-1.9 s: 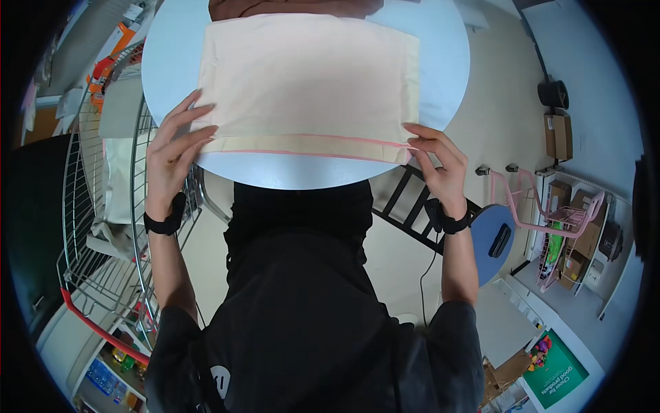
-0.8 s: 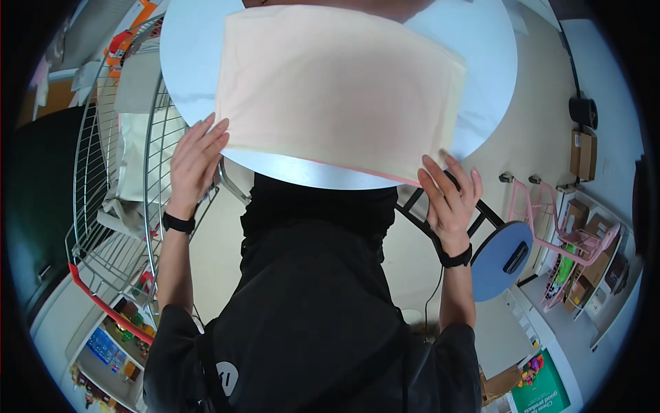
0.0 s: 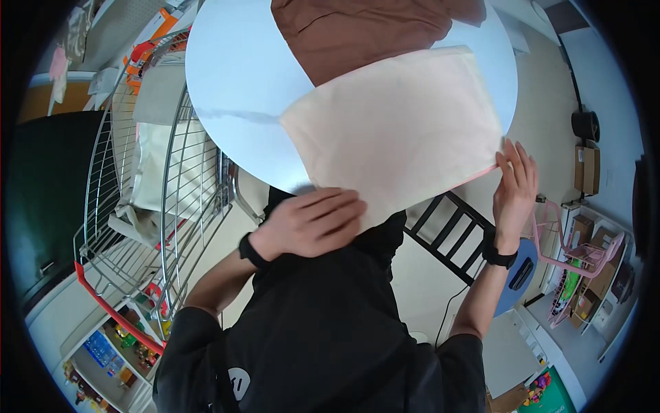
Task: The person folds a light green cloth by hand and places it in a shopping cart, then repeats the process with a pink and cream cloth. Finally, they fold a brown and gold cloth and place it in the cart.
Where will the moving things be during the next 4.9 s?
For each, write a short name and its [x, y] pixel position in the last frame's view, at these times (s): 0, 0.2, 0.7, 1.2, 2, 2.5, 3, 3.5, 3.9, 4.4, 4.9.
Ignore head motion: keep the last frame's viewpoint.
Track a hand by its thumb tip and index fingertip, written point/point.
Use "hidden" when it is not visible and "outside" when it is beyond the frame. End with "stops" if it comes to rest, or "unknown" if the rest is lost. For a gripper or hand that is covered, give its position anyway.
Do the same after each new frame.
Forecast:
pink and cream cloth: [392, 132] [404, 131] [415, 133] [407, 133] [417, 147] [420, 157] [410, 173] [405, 161] [406, 160] [406, 175] [402, 172]
left hand: [345, 222]/[350, 217] [367, 246]/[378, 223] [297, 133]/[329, 90] [275, 124]/[292, 109] [329, 136]/[360, 86] [338, 151]/[331, 146] [366, 129]/[366, 134] [350, 94]/[329, 106] [373, 94]/[364, 74] [376, 108]/[365, 104] [367, 112]/[370, 109]
right hand: [509, 175]/[500, 153] [454, 208]/[433, 180] [379, 208]/[361, 186] [375, 223]/[369, 201] [431, 234]/[420, 202] [471, 230]/[456, 193] [474, 155]/[464, 153] [471, 132]/[471, 131] [466, 140]/[471, 135] [468, 149]/[474, 147] [465, 135]/[461, 129]

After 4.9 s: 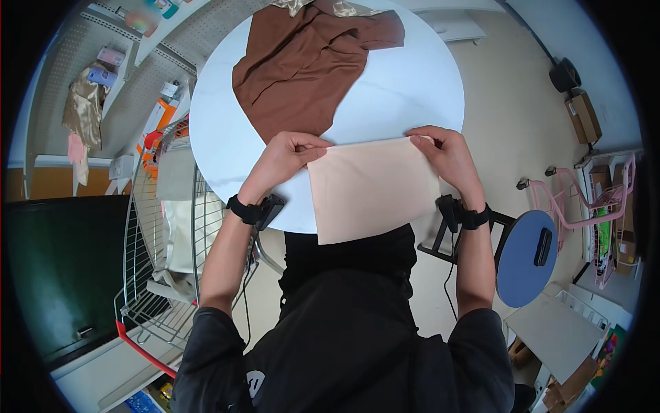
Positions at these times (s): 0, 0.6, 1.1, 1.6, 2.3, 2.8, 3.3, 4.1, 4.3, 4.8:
pink and cream cloth: [371, 189] [312, 227] [187, 155] [155, 168] [169, 175] [169, 169] [174, 170] [126, 203] stops
brown and gold satin cloth: [302, 64] [302, 64] [302, 64] [302, 64] [302, 64] [302, 64] [302, 64] [307, 56] [310, 48] [299, 92]
left hand: [326, 151]/[331, 148] [360, 241]/[373, 210] [169, 144]/[175, 144] [133, 161]/[141, 158] [182, 187]/[180, 202] [193, 145]/[184, 136] [206, 153]/[192, 139] [296, 149]/[299, 122] [285, 111]/[289, 105] [153, 122]/[163, 105]
right hand: [415, 138]/[412, 135] [392, 211]/[366, 204] [407, 145]/[400, 131] [398, 147]/[392, 145] [398, 140]/[396, 138] [400, 139]/[399, 138] [402, 137]/[401, 134] [391, 151]/[389, 141] [388, 162]/[386, 131] [394, 114]/[400, 51]

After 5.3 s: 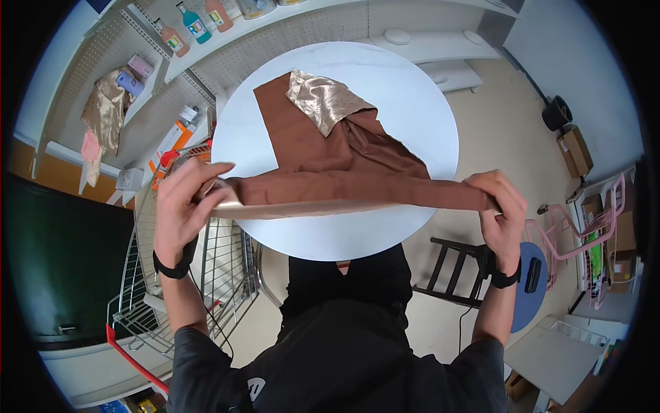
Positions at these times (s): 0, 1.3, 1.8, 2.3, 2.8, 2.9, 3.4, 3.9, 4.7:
brown and gold satin cloth: [332, 163] [352, 158] [360, 155] [330, 165] [304, 131] [305, 133] [319, 159] [330, 164] [337, 180]
left hand: [223, 189]/[224, 163] [207, 228]/[223, 215] [176, 204]/[191, 191] [174, 225]/[180, 219] [185, 234]/[193, 225] [193, 237]/[200, 230] [197, 242]/[200, 239] [211, 192]/[207, 196] [236, 215]/[243, 223]
right hand: [480, 199]/[469, 181] [467, 235]/[438, 224] [475, 195]/[467, 190] [364, 155]/[375, 129] [325, 98]/[328, 77] [315, 119]/[318, 99] [391, 179]/[385, 166] [446, 180]/[431, 166] [431, 201]/[433, 203]

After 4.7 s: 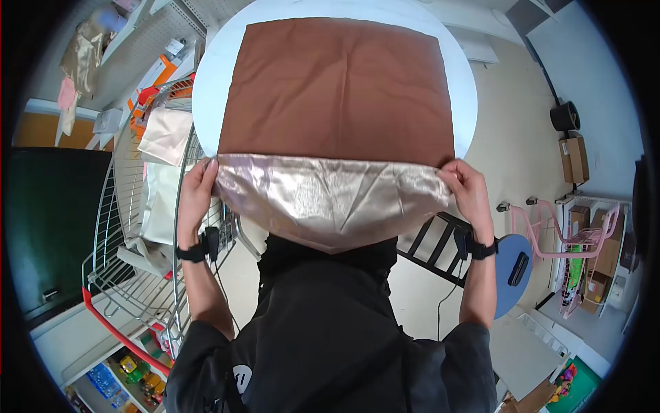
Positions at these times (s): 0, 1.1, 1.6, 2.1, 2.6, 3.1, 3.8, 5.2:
brown and gold satin cloth: [335, 129] [342, 101] [340, 97] [341, 84] outside [356, 27] [337, 123] [325, 143]
left hand: [215, 161]/[222, 171] [255, 29]/[249, 32] [257, 20]/[255, 24] [237, 3]/[240, 8] unknown
right hand: [441, 173]/[442, 176] [432, 44]/[437, 43] [428, 42]/[432, 40] [453, 31]/[455, 31] unknown

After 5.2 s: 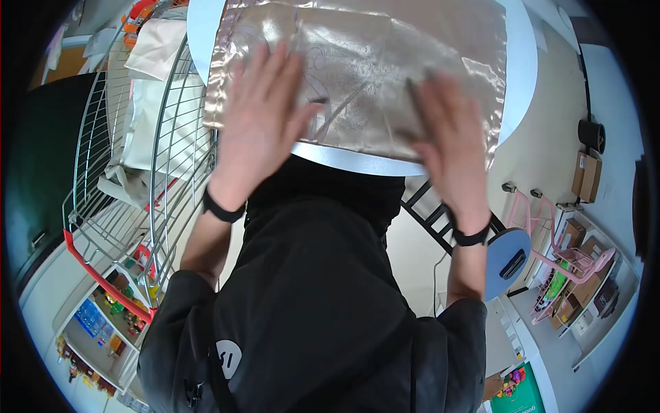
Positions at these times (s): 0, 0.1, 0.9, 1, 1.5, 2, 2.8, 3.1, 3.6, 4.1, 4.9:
brown and gold satin cloth: [356, 70] [356, 70] [368, 61] [366, 57] [371, 50] [365, 47] [365, 47] [370, 47] [376, 59] [368, 52] [389, 67]
left hand: [313, 106]/[296, 55] [346, 113]/[339, 57] [353, 62]/[348, 13] [363, 68]/[376, 19] [292, 31]/outside [232, 60]/[215, 25] [193, 66]/[187, 53] [205, 84]/[207, 95] [206, 84]/[210, 97] [204, 89]/[209, 103] [275, 149]/[283, 149]
right hand: [412, 135]/[423, 81] [378, 149]/[382, 88] [473, 110]/[486, 80] [466, 101]/[479, 67] [458, 99]/[472, 65] [514, 97]/[516, 76] [517, 97]/[514, 83] [520, 99]/[518, 88] [479, 163]/[484, 160] [493, 162]/[500, 157] [430, 167]/[439, 143]

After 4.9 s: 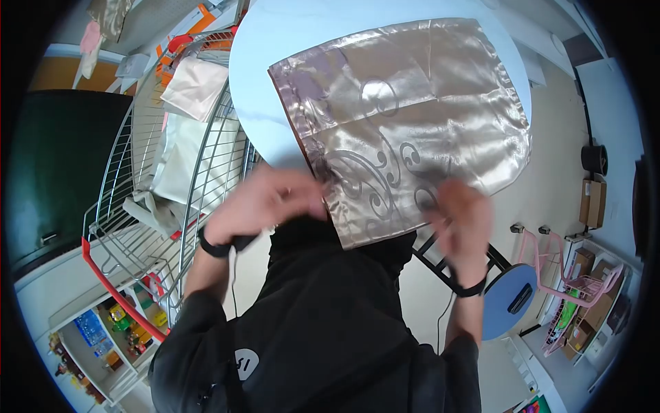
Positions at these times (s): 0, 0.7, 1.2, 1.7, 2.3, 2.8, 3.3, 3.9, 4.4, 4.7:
brown and gold satin cloth: [402, 126] [404, 111] [389, 126] [386, 139] [363, 202] [362, 149] stops
left hand: [313, 197]/[318, 197] [262, 87]/[249, 87] [238, 178]/[244, 153] [259, 163]/[270, 150] [211, 206]/[216, 213] [273, 80]/[276, 98] [262, 83]/[260, 103] [251, 84]/[255, 79] [253, 92]/[249, 93] [267, 93]/[260, 90]
right hand: [437, 213]/[443, 192] [398, 221]/[385, 197] [462, 230]/[458, 215] [457, 244]/[458, 232] [487, 278]/[483, 278] [458, 107]/[457, 112] [452, 90]/[456, 94] [453, 92]/[453, 88] [449, 99]/[455, 92] [452, 96]/[459, 92]

